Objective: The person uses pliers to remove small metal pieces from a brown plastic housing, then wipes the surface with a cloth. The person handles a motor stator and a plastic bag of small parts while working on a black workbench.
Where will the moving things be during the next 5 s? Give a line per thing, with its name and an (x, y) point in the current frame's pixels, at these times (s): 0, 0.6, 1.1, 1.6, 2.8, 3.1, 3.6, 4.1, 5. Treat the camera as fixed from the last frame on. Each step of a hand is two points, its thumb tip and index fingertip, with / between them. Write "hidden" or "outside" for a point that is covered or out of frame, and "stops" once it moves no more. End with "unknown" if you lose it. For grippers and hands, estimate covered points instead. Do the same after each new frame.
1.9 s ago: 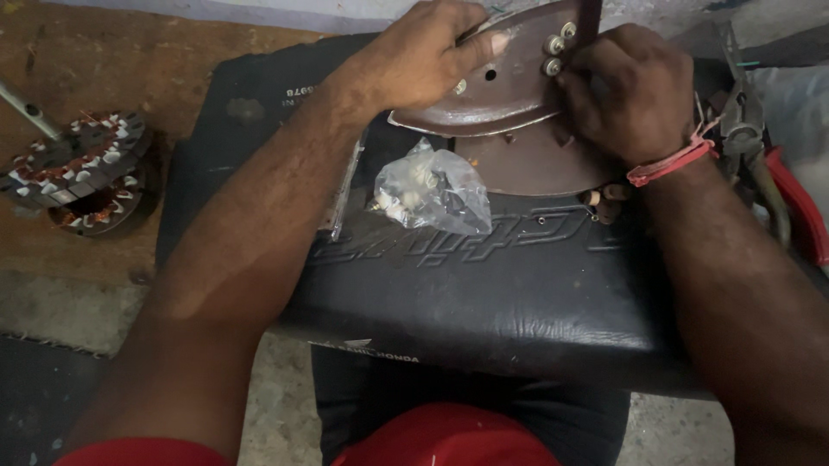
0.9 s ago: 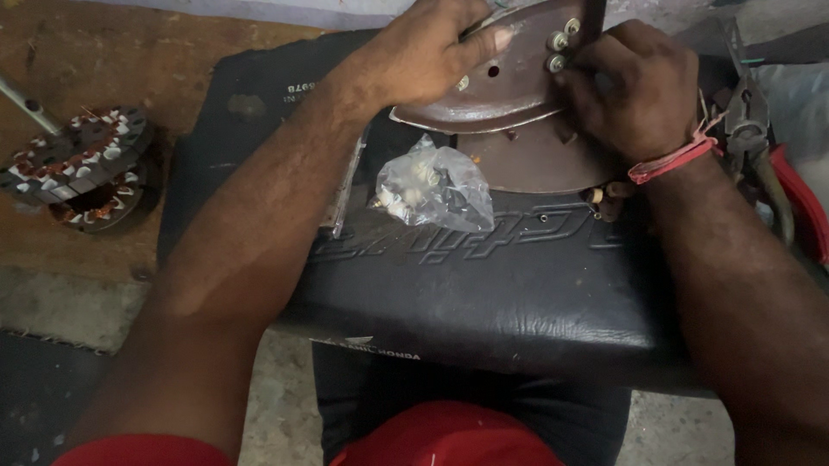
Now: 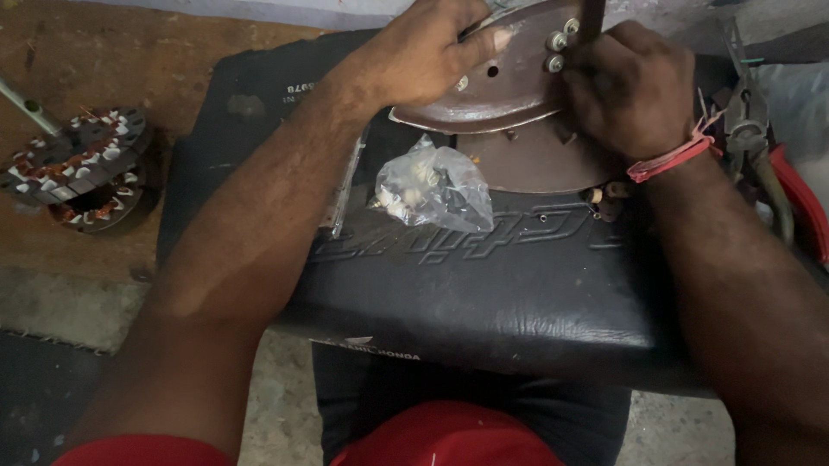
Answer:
combination pliers with olive handles: (756, 155) (756, 155) (756, 155) (756, 155) (756, 155) (756, 155) (756, 155) (754, 150) (810, 121)
left hand: (507, 36)/(487, 53) (504, 35)/(487, 47) (501, 39)/(482, 55) (508, 34)/(489, 48) (506, 33)/(486, 47) (505, 34)/(492, 40) (518, 16)/(489, 43) (508, 9)/(500, 15) (508, 55)/(501, 36)
right hand: (575, 75)/(579, 61) (575, 72)/(574, 56) (579, 71)/(578, 58) (574, 69)/(582, 61) (582, 68)/(585, 60) (577, 68)/(586, 58) (753, 85)/(770, 63) (735, 206)/(778, 188) (774, 170)/(787, 139)

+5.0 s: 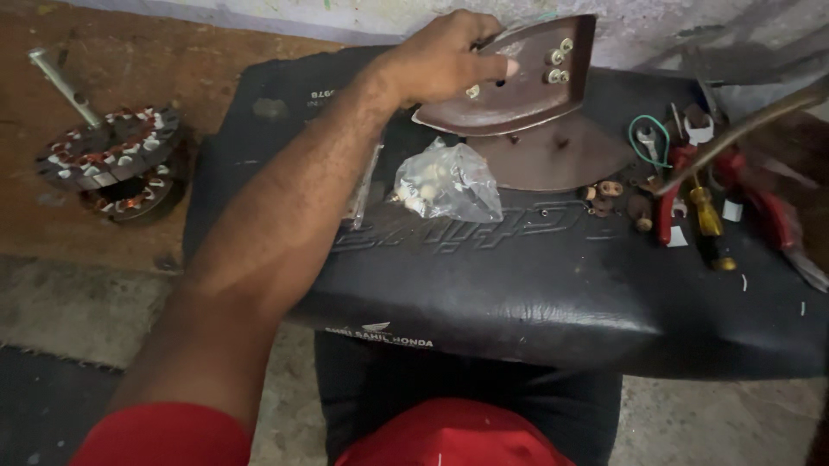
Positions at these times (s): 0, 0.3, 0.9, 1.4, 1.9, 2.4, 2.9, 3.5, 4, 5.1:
brown clothes iron housing with black handle: (522, 80) (525, 79) (558, 41) (557, 42) (562, 43) stops
combination pliers with olive handles: (751, 127) (720, 129) (647, 160) (646, 122) (630, 118) (620, 117) (618, 109) (628, 115) (628, 116) (622, 118)
left hand: (508, 71)/(500, 57) (504, 77)/(504, 60) (523, 49)/(538, 1) (520, 49)/(530, 16) (523, 53)/(532, 28) (519, 51)/(535, 18) (513, 60)/(537, 17) (524, 50)/(548, 6) stops
right hand: (728, 172)/(736, 147) (736, 192)/(710, 138) (653, 218)/(667, 218) (640, 181)/(648, 172) (616, 158)/(616, 147) (605, 156)/(612, 150) (598, 159)/(619, 144) (606, 160)/(630, 153) (620, 158)/(615, 158) (623, 146)/(603, 149)

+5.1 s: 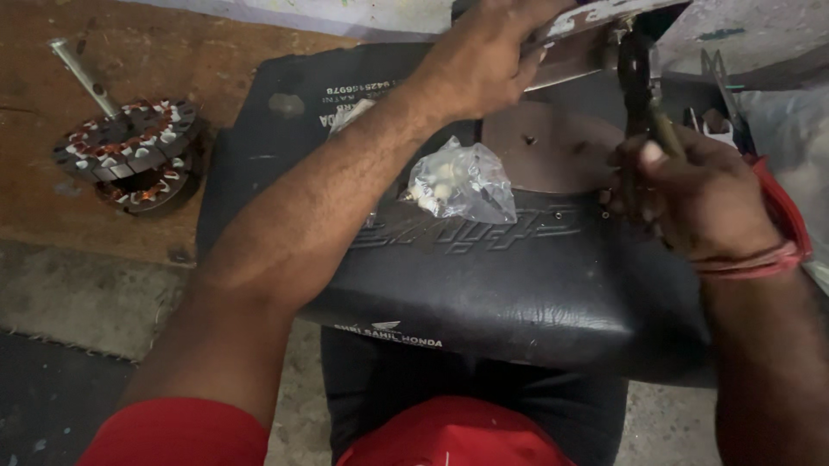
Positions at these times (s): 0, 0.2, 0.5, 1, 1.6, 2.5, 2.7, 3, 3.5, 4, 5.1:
left hand: (539, 48)/(575, 0) (539, 50)/(573, 3) (537, 55)/(572, 9) (536, 50)/(569, 6) (539, 57)/(575, 9) (538, 59)/(575, 11) (535, 67)/(566, 17) (539, 70)/(567, 19) (528, 59)/(574, 11) (531, 70)/(564, 19) (534, 69)/(570, 22)
right hand: (642, 145)/(620, 148) (625, 157)/(641, 157) (607, 162)/(640, 143) (619, 170)/(641, 142) (615, 164)/(642, 153) (614, 174)/(634, 158) (608, 174)/(632, 154) (621, 171)/(635, 157) (630, 187)/(625, 163) (611, 173)/(632, 153) (614, 178)/(629, 155)

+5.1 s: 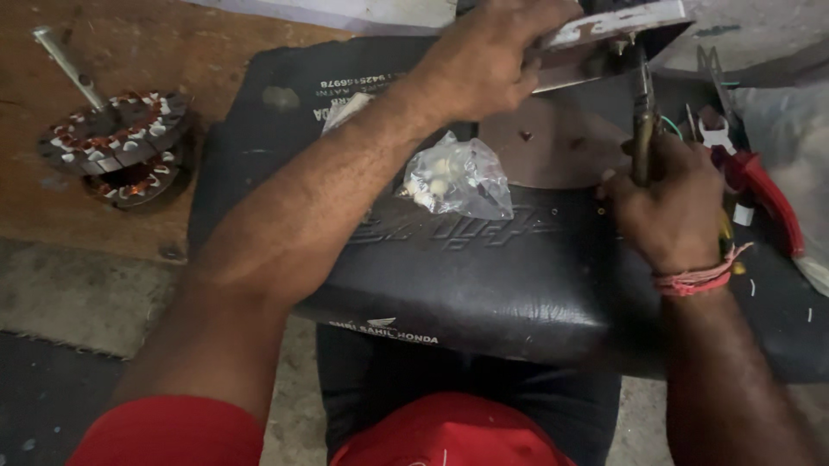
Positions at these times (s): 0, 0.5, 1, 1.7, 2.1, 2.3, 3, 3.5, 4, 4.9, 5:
brown clothes iron housing with black handle: (592, 40) (596, 42) (599, 38) (595, 38) (565, 34) (563, 34) (580, 44) (590, 25) (605, 20) (625, 94) (623, 86)
combination pliers with olive handles: (644, 119) (644, 119) (648, 116) (648, 117) (726, 148) (726, 150) (738, 148) stops
left hand: (537, 63)/(574, 14) (538, 64)/(579, 11) (531, 57)/(582, 2) (529, 50)/(580, 2) (537, 27)/(529, 2) (534, 10)/(526, 14) outside (578, 69)/outside (566, 102)/outside (573, 77)/(572, 51) (566, 63)/(567, 38)
right hand: (617, 175)/(633, 152) (612, 182)/(630, 168) (618, 183)/(629, 162) (611, 186)/(623, 159) (706, 192)/(719, 178) (716, 178)/(734, 167) (602, 61)/(601, 30) (617, 41)/(616, 6) (624, 54)/(621, 28) (585, 67)/(591, 57) (592, 67)/(598, 53)

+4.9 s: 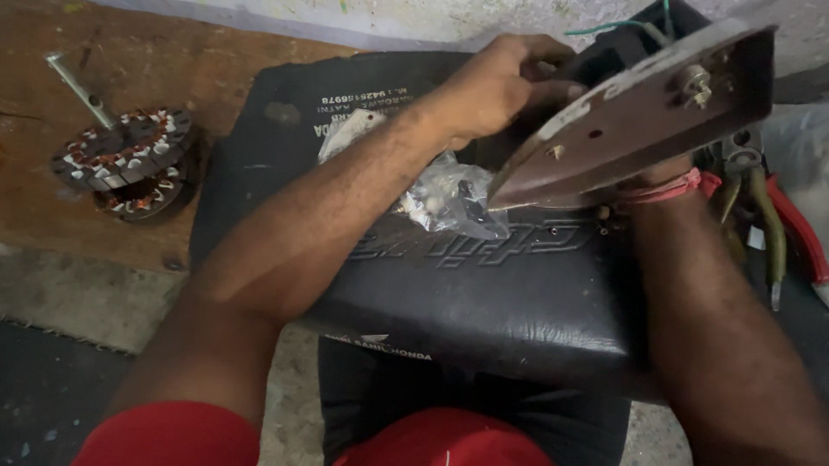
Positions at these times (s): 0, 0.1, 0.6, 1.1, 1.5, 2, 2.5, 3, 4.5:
brown clothes iron housing with black handle: (637, 110) (635, 103) (569, 59) (594, 64) (572, 71) (564, 66) (558, 91) (556, 84) (608, 65)
combination pliers with olive handles: (749, 181) (749, 181) (749, 181) (756, 175) (754, 183) (790, 164) (722, 182) (682, 166) (681, 146)
left hand: (580, 94)/(582, 67) (573, 81)/(576, 54) (515, 32)/(493, 7) (542, 23)/outside (534, 27)/(517, 42) (529, 23)/outside (516, 68)/(512, 36) (545, 80)/(550, 51) (548, 103)/(603, 23)
right hand: (598, 81)/(604, 69) (604, 81)/(612, 67) (711, 71)/(722, 62) (719, 226)/(764, 200) (774, 230)/(796, 233) outside/(822, 211) (703, 228)/(680, 206) (680, 212)/(683, 209) (672, 201)/(667, 208)

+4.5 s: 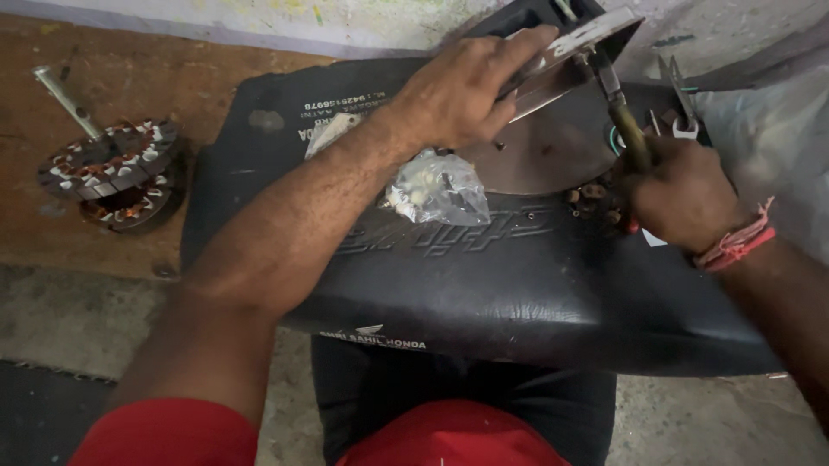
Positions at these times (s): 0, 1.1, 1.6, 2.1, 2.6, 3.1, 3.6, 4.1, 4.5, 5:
brown clothes iron housing with black handle: (557, 61) (567, 61) (553, 58) (556, 57) (556, 59) (557, 62) (554, 60) (537, 77) stops
combination pliers with olive handles: (624, 123) (633, 136) (631, 113) (626, 108) (624, 116) (624, 124) (624, 118) (611, 105) (555, 141) (559, 124)
left hand: (510, 98)/(549, 25) (511, 98)/(556, 34) (504, 83)/(537, 15) (507, 93)/(539, 24) (510, 96)/(546, 34) (519, 99)/(551, 38) (523, 96)/(543, 39) (509, 68)/(517, 35) (514, 64)/(516, 33) (520, 64)/(517, 60)
right hand: (625, 176)/(622, 185) (626, 191)/(621, 191) (621, 172)/(639, 158) (610, 159)/(636, 132) (617, 164)/(627, 136) (627, 182)/(623, 174) (623, 178)/(622, 164) (628, 167)/(628, 128) (590, 178)/(578, 141) (596, 164)/(607, 130)

